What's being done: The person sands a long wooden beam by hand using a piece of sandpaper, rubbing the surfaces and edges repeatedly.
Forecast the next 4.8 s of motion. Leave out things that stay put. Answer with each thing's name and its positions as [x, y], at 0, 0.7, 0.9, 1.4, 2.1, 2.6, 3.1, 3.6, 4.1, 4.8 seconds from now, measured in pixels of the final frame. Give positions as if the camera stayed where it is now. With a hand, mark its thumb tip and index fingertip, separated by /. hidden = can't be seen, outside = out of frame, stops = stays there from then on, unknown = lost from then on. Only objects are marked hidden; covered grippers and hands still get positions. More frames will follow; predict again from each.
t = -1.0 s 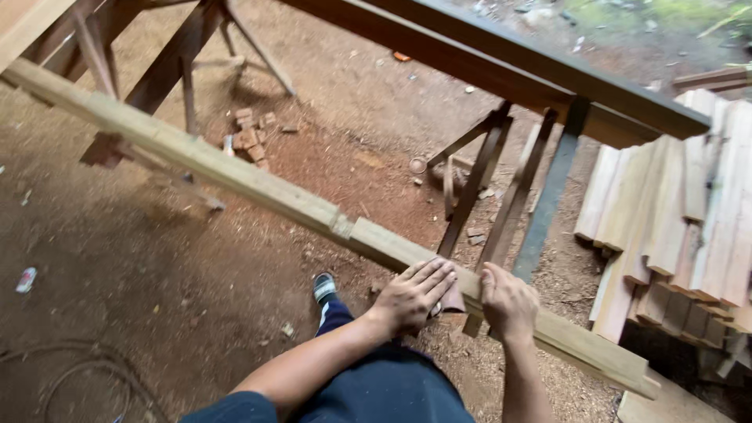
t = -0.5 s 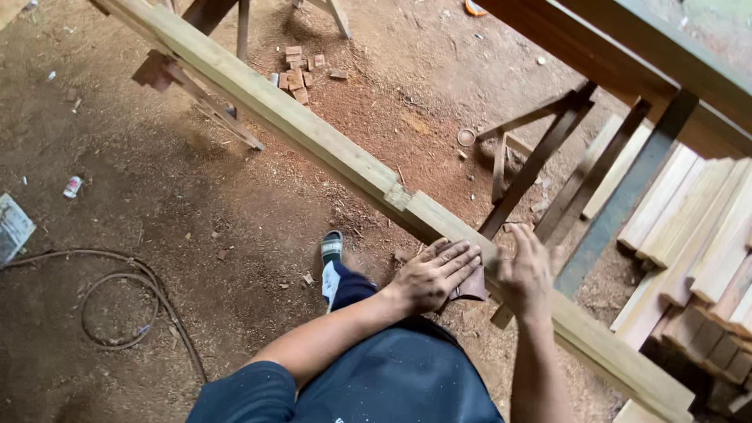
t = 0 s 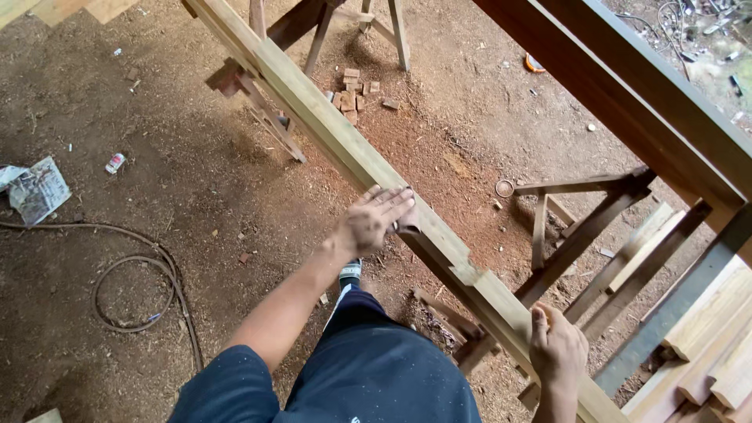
long pale notched wooden beam: [470, 282] [450, 273] [452, 272] [471, 269] [447, 241] [434, 242] [414, 226] [424, 261] [413, 252] [397, 254]
folded reddish-brown sandpaper: [405, 219] [342, 114] [386, 198] [392, 175] [306, 64] [324, 120] [328, 148] [316, 128] [409, 186] [397, 163]
left hand: [386, 205]/[407, 196] [360, 133]/[361, 134] [371, 167]/[381, 159] [372, 166]/[387, 156] [307, 66]/[311, 52] [311, 113]/[327, 106] [314, 134]/[333, 125] [300, 132]/[330, 120] [316, 168]/[342, 128] [324, 157]/[332, 133]
right hand: [541, 306]/[538, 306] [378, 216]/[414, 177] [387, 214]/[415, 179] [384, 192]/[412, 151] [356, 158]/[389, 139] [336, 157]/[372, 145] [328, 156]/[373, 130] [296, 138]/[331, 111] [393, 189]/[397, 195] [385, 171]/[385, 189]

